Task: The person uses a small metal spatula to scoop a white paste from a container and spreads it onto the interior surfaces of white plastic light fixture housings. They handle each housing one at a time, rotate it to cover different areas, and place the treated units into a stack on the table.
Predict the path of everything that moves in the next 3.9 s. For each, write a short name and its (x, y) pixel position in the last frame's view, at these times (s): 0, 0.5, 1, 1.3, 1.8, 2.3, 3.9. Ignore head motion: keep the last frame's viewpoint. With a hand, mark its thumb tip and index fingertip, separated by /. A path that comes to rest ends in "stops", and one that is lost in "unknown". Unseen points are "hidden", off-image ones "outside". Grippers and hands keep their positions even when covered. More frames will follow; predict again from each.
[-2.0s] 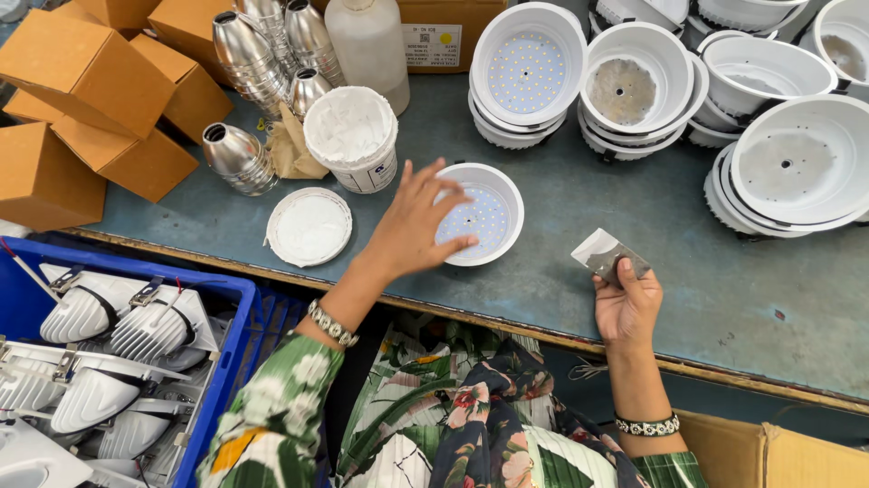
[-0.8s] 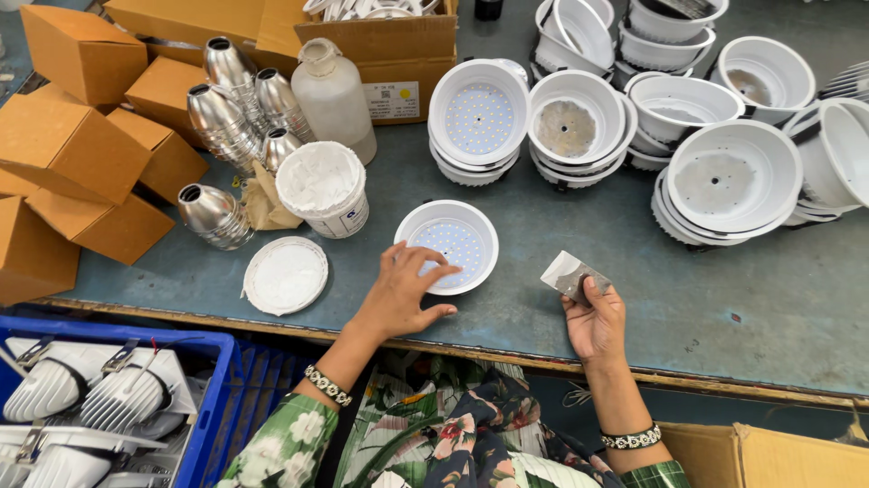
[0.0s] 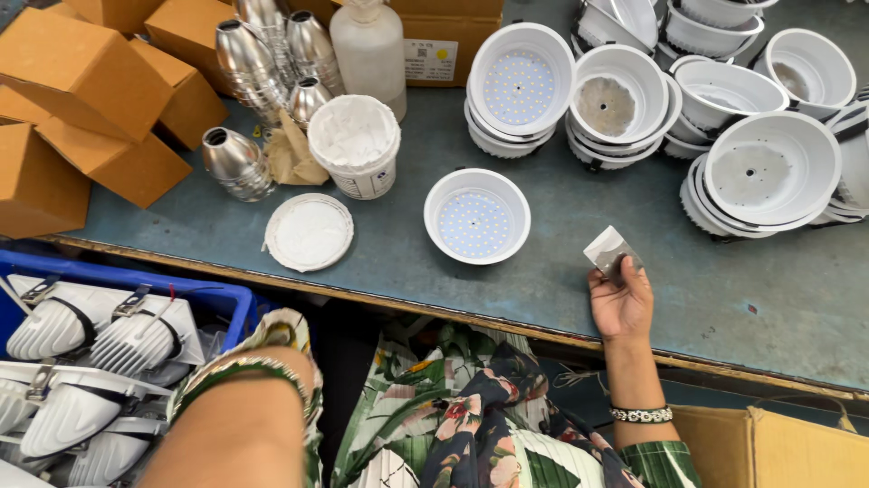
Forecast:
small metal spatula: (611, 253) (630, 249) (619, 255) (634, 263) (627, 269) (692, 293) (615, 313)
white housing with stained metal base: (618, 95) (618, 95) (618, 95) (618, 95) (609, 88) (579, 277) (599, 282)
right hand: (630, 259)/(627, 250) (648, 245)/(647, 239) (638, 251)/(636, 242) (653, 265)/(651, 256) (645, 276)/(645, 268) (710, 311)/(707, 296) (684, 287)/(709, 242)

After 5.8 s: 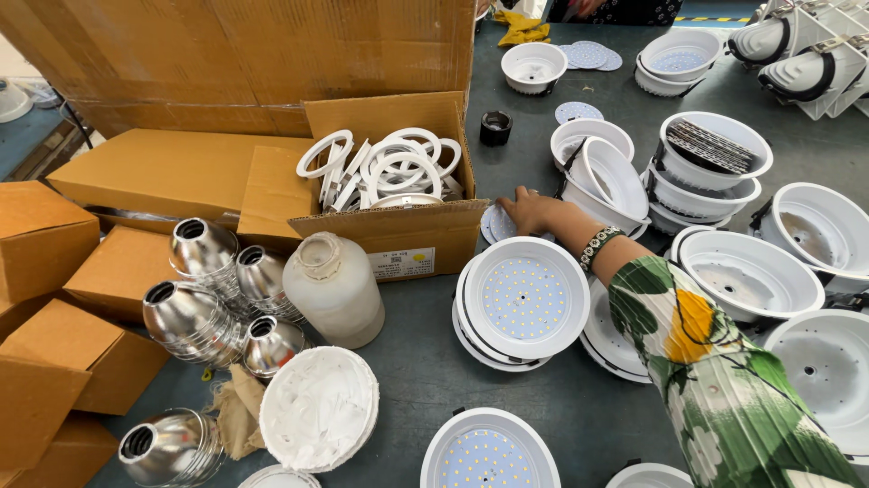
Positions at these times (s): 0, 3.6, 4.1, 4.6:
stack of round LED boards: (710, 146) (699, 138) outside (682, 294)
right hand: (502, 262)/(483, 196) (692, 140)/(698, 107) (765, 71)/(821, 30) unknown

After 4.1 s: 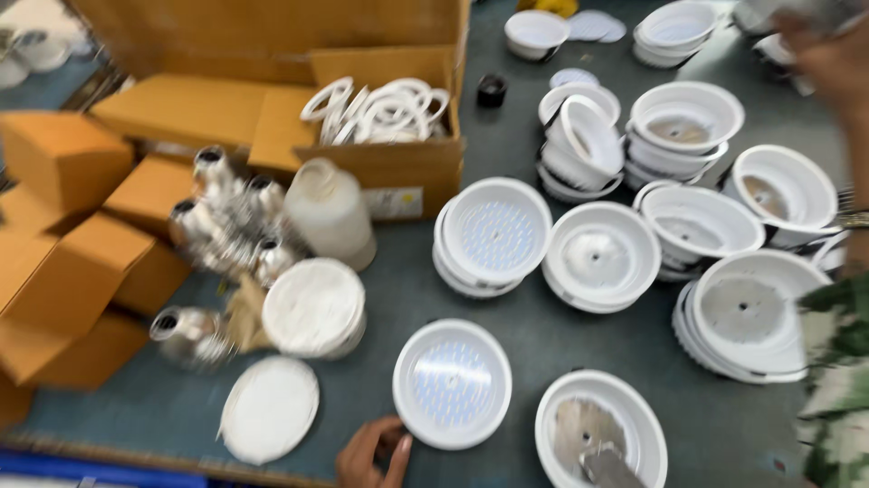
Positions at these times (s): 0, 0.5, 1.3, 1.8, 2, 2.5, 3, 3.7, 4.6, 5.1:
white housing with LED board: (452, 384) (452, 384) (452, 384) (452, 384) (457, 358) (482, 322) (501, 287) stops
stack of round LED boards: (821, 16) (637, 220) (400, 481) (365, 423) (363, 421) (374, 412) (374, 411) (409, 376) (409, 387) (414, 389)
single round LED board: hidden hidden hidden (574, 89) (574, 89) (574, 89) (574, 89) (574, 89) (589, 251) (598, 239)

